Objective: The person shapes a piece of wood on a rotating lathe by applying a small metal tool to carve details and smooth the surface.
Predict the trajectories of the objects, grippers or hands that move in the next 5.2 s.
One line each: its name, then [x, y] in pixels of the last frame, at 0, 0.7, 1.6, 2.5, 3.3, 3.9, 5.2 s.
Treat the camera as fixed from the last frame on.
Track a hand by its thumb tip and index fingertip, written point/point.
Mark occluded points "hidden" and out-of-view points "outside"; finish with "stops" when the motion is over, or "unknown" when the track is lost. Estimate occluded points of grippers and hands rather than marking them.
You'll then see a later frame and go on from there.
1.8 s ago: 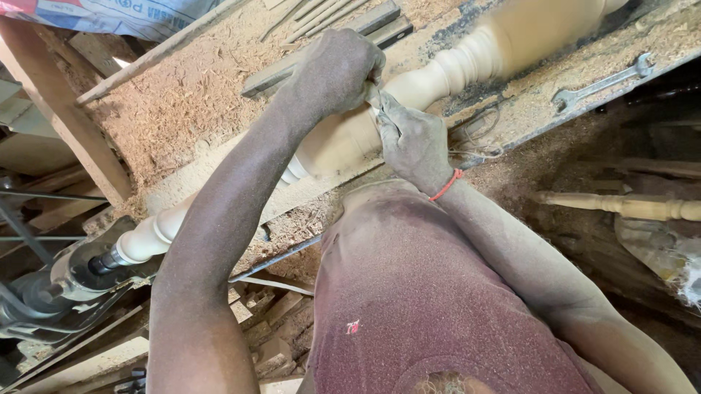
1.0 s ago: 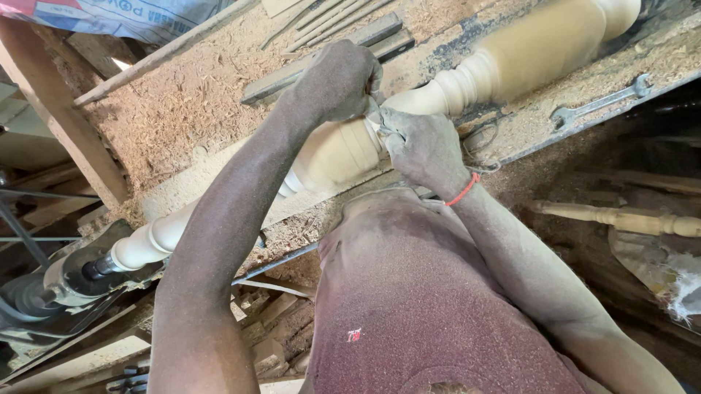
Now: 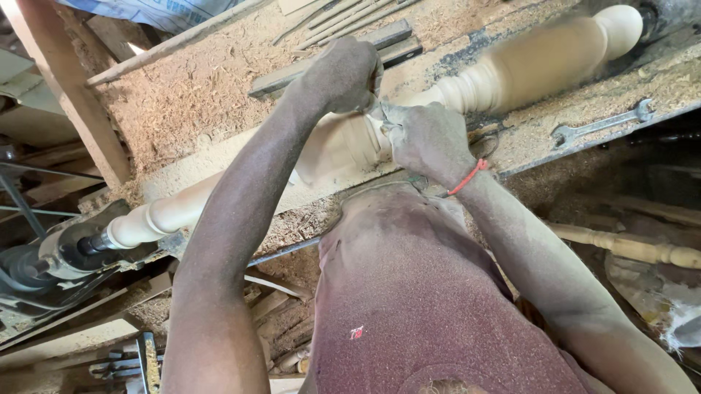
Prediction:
folded strip of sandpaper: [379, 111] [383, 117] [399, 116] [408, 96] [405, 93] [405, 88] [401, 122]
left hand: [363, 98]/[366, 94] [374, 108]/[373, 101] [402, 97]/[404, 90] [411, 74]/[414, 62] [403, 65]/[410, 49] [397, 75]/[384, 72] [396, 113]/[392, 109]
right hand: [392, 128]/[381, 111] [394, 140]/[389, 115] [403, 128]/[402, 112] [412, 127]/[404, 101] [416, 127]/[400, 95] [418, 125]/[413, 104] [406, 135]/[398, 114]

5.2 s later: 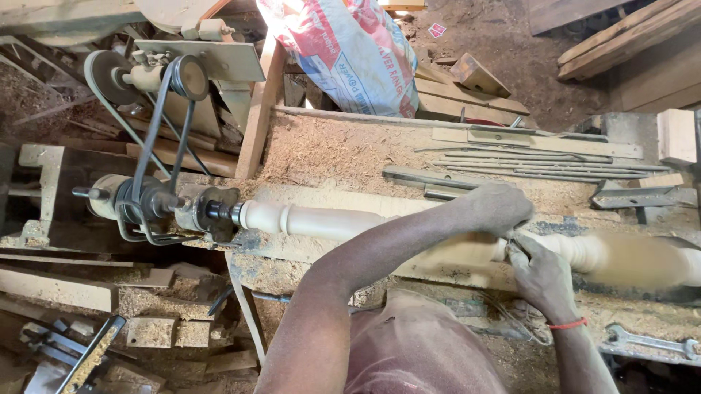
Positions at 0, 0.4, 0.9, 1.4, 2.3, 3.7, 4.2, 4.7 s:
folded strip of sandpaper: [513, 238] [520, 249] [497, 290] [479, 319] [453, 331] [439, 334] [432, 342] [429, 342]
left hand: [513, 229]/[511, 225] [518, 255]/[524, 240] [490, 288]/[509, 273] [461, 306]/[496, 297] [441, 329]/[467, 313] [435, 335]/[448, 318] [429, 330]/[445, 321] [426, 332]/[444, 320]
right hand: [515, 249]/[512, 231] [520, 268]/[521, 253] [495, 307]/[486, 300] [488, 321]/[476, 309] [461, 336]/[450, 336] [448, 334]/[442, 341] [444, 339]/[430, 350] [451, 339]/[434, 351]

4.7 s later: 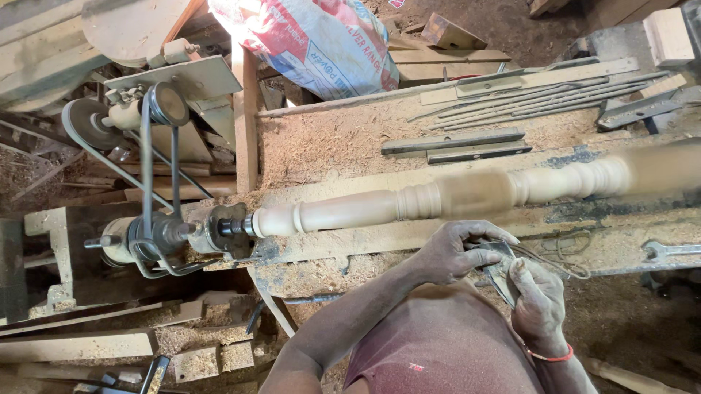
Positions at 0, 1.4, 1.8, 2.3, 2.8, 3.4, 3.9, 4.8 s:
folded strip of sandpaper: [503, 270] [495, 249] [502, 253] [551, 216] [531, 185] [545, 188] [542, 176] [533, 176]
left hand: [499, 260]/[514, 244] [479, 239]/[483, 223] [490, 239]/[491, 224] [527, 208]/[543, 201] [530, 187]/[520, 191] [556, 197]/[530, 175] [527, 220]/[526, 168] [512, 198]/[519, 172]
right hand: [522, 263]/[507, 280] [508, 268]/[502, 252] [512, 276]/[506, 248] [563, 233]/[553, 207] [532, 212]/[529, 196] [517, 228]/[520, 196] [510, 205]/[512, 177] [503, 219]/[503, 186]

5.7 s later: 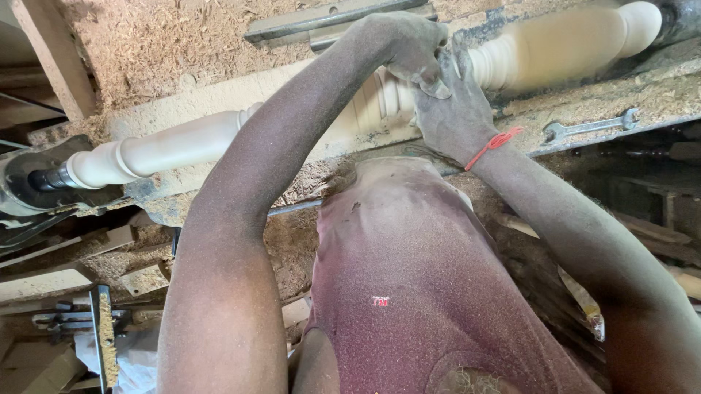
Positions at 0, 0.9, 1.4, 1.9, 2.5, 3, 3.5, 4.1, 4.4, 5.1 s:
folded strip of sandpaper: [447, 57] [434, 52] [443, 52] [459, 65] [437, 82] [432, 85] [434, 82] [431, 77] [430, 79] [445, 77]
left hand: [432, 91]/[430, 48] [415, 93]/[444, 44] [430, 63]/[428, 19] [449, 39]/[438, 15] [424, 80]/[433, 43] [422, 77]/[433, 52] [423, 69]/[438, 47] [418, 70]/[431, 51] [414, 75]/[423, 52] [432, 78]/[438, 53]
right hand: [411, 111]/[416, 69] [413, 100]/[407, 67] [424, 101]/[411, 62] [448, 127]/[475, 68] [437, 112]/[442, 103] [426, 109]/[437, 100] [429, 111]/[441, 97] [422, 99]/[439, 85] [433, 108]/[438, 82] [453, 107]/[446, 96]

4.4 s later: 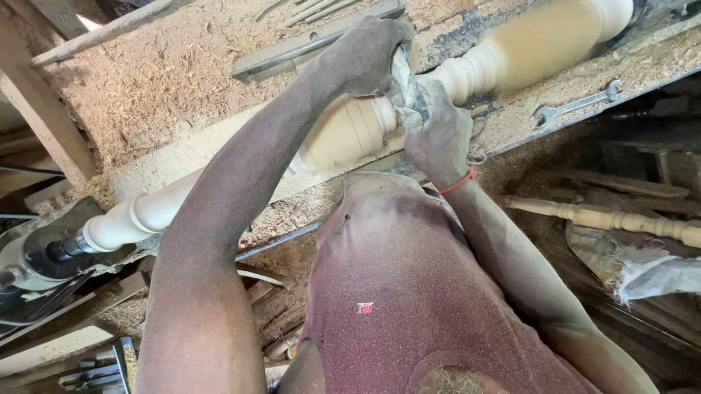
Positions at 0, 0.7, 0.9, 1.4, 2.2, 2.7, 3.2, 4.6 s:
folded strip of sandpaper: [406, 81] [421, 77] [447, 86] [425, 85] [421, 86] [420, 86] [422, 84] [419, 108]
left hand: [391, 79]/[395, 56] [409, 80]/[409, 55] [437, 78]/[432, 46] [413, 95]/[409, 90] [413, 96]/[402, 91] [412, 93]/[399, 93] [405, 95]/[400, 92] [415, 87]/[405, 87]
right hand: [414, 109]/[414, 84] [433, 104]/[425, 94] [451, 99]/[456, 73] [433, 106]/[433, 75] [414, 112]/[429, 69] [416, 118]/[429, 76] [425, 117]/[429, 67] [429, 127]/[441, 86]

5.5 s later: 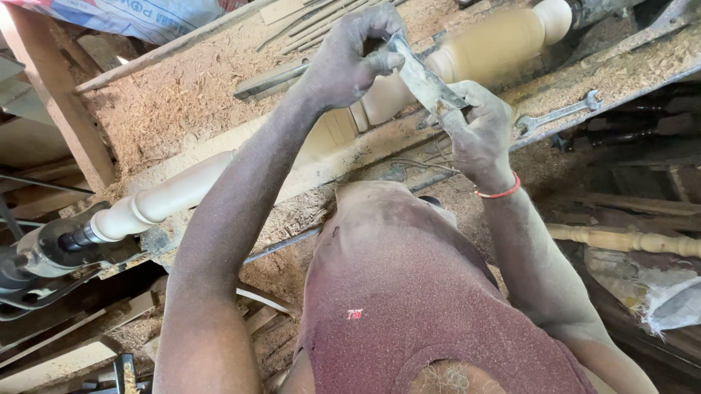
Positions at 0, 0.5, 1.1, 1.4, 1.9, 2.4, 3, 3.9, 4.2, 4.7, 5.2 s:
folded strip of sandpaper: [422, 79] [403, 85] [395, 84] [390, 78] [390, 73] [386, 74] [383, 73] [383, 75] [381, 78] [381, 80] [421, 54]
left hand: [404, 58]/[396, 49] [391, 77]/[393, 73] [385, 75]/[386, 73] [376, 74]/[383, 72] [374, 76]/[372, 65] [370, 72]/[367, 68] [369, 68]/[370, 66] [370, 72]/[369, 63] [365, 80]/[365, 68] [368, 65]/[366, 68] [405, 31]/[398, 25]
right hand: [437, 103]/[437, 98] [403, 114]/[410, 80] [406, 120]/[409, 69] [403, 116]/[403, 61] [400, 116]/[401, 65] [395, 113]/[394, 61] [393, 109]/[392, 59] [389, 112]/[388, 72] [391, 114]/[391, 72] [391, 108]/[390, 63] [435, 87]/[426, 69]

